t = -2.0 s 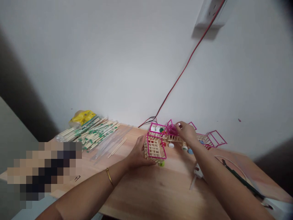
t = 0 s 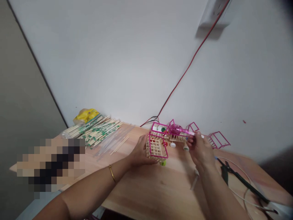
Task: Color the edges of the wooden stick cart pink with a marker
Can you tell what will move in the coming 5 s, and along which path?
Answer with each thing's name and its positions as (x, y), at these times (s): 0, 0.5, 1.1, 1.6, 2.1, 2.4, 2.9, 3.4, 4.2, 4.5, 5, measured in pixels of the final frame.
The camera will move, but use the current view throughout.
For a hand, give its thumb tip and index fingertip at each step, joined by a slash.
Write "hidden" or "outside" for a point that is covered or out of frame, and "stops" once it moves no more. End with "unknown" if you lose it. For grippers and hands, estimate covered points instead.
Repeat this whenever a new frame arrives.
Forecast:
wooden stick cart with pink edges and green wheels: (157, 147) (161, 154) (161, 155) (161, 155) (162, 154) (161, 153) (159, 150) (158, 148) (154, 144) stops
pink and white marker: (190, 133) (176, 148) (173, 148) (174, 150) (173, 151) (173, 154) (171, 154) (171, 155) (180, 147) (181, 147) (184, 146)
left hand: (159, 164)/(154, 135) (163, 173)/(159, 139) (162, 175)/(159, 138) (162, 174)/(158, 138) (162, 174)/(158, 138) (162, 172)/(159, 138) (163, 169)/(158, 137) (161, 168)/(155, 134) (147, 156)/(146, 131) (151, 161)/(142, 127) (158, 162)/(141, 132)
right hand: (197, 131)/(192, 134) (174, 151)/(177, 147) (174, 150)/(174, 147) (172, 151)/(173, 148) (173, 152)/(174, 149) (172, 154)/(173, 152) (170, 154)/(171, 153) (170, 155)/(171, 154) (185, 143)/(185, 148) (184, 142)/(185, 149) (187, 141)/(188, 148)

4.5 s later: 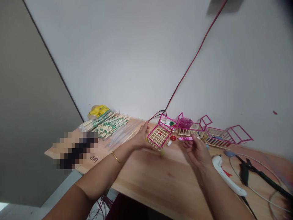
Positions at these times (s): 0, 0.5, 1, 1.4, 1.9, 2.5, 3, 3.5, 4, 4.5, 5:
pink and white marker: (189, 139) (192, 138) (188, 136) (189, 137) (189, 138) (183, 141) (184, 141) (184, 140) (185, 140) (188, 139) (184, 140)
left hand: (157, 152)/(148, 121) (164, 153)/(147, 125) (160, 145)/(152, 129) (160, 148)/(148, 126) (159, 147)/(151, 132) (160, 148)/(152, 133) stops
right hand: (192, 134)/(193, 141) (195, 133)/(197, 141) (192, 134)/(193, 136) (190, 135)/(192, 135) (189, 137)/(190, 136) (183, 139)/(182, 140) (182, 139)/(181, 140) (182, 138)/(182, 140) (184, 137)/(184, 139) (186, 137)/(186, 138) (182, 140)/(181, 139)

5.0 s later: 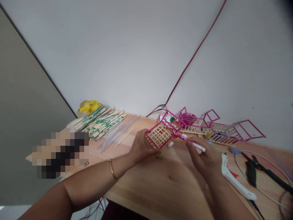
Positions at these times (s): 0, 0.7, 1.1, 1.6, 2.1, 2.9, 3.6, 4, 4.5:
pink and white marker: (190, 142) (189, 143) (191, 144) (185, 149) (185, 150) (182, 154) (177, 157) stops
right hand: (187, 142)/(186, 140) (186, 143)/(185, 142) (187, 143)/(186, 143) (182, 149)/(181, 148) (181, 149)/(179, 149) (177, 153)/(176, 154) (173, 155)/(172, 156) stops

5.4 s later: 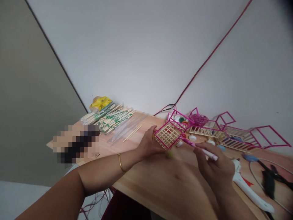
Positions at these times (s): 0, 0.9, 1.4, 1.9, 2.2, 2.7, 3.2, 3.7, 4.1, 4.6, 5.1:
wooden stick cart with pink edges and green wheels: (168, 136) (174, 136) (178, 146) (177, 146) (177, 146) stops
pink and white marker: (199, 148) (207, 144) (212, 146) (210, 147) (191, 146) (189, 148) (188, 146) (193, 146) (192, 145) (197, 146) (187, 147)
left hand: (171, 154)/(160, 129) (168, 153)/(162, 136) (171, 163)/(162, 142) (169, 164)/(163, 129) (171, 165)/(166, 128) (173, 167)/(171, 130) (173, 171)/(172, 131) (172, 170)/(171, 131) (172, 170)/(170, 131) (173, 170)/(171, 131) (175, 170)/(173, 133)
right hand: (196, 147)/(194, 146) (207, 143)/(205, 142) (214, 143)/(209, 144) (211, 145)/(207, 143) (191, 149)/(187, 144) (189, 150)/(185, 145) (188, 149)/(185, 143) (191, 146)/(189, 142) (190, 146)/(188, 142) (193, 145)/(192, 142) (185, 147)/(183, 144)

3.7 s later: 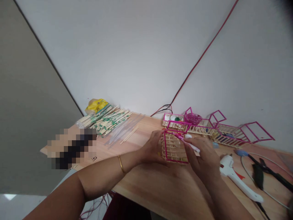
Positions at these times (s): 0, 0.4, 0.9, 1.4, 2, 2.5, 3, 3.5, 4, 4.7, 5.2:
pink and white marker: (188, 144) (187, 143) (192, 143) (182, 145) (192, 145) (188, 145) (195, 143) (196, 142) (196, 142) (201, 144) (198, 143)
right hand: (186, 144)/(184, 140) (185, 144)/(183, 140) (188, 143)/(186, 140) (180, 146)/(178, 143) (187, 143)/(185, 141) (185, 144)/(184, 141) (194, 142)/(193, 140) (194, 142)/(193, 140) (195, 142)/(194, 140) (202, 141)/(199, 143) (200, 141)/(197, 141)

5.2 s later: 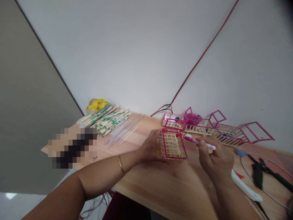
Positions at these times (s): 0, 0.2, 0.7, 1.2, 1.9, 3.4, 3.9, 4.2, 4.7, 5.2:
wooden stick cart with pink edges and green wheels: (173, 145) (173, 144) (172, 145) (175, 149) (178, 154) (180, 157) (180, 156) (179, 155) (176, 152) (174, 151)
pink and white marker: (199, 142) (202, 145) (203, 146) (209, 144) (196, 143) (201, 139) (199, 144) (202, 144) (209, 145) (217, 141)
left hand: (175, 166)/(171, 132) (174, 166)/(171, 133) (177, 164)/(173, 132) (168, 170)/(168, 131) (169, 173)/(172, 135) (169, 178)/(175, 139) (170, 177)/(174, 137) (168, 175)/(172, 135) (166, 170)/(169, 133) (164, 168)/(169, 133)
right hand: (201, 141)/(198, 141) (203, 141)/(199, 143) (205, 142)/(203, 147) (208, 147)/(203, 142) (195, 145)/(191, 139) (200, 143)/(199, 137) (197, 145)/(194, 140) (200, 144)/(196, 141) (210, 144)/(206, 142) (221, 142)/(214, 139)

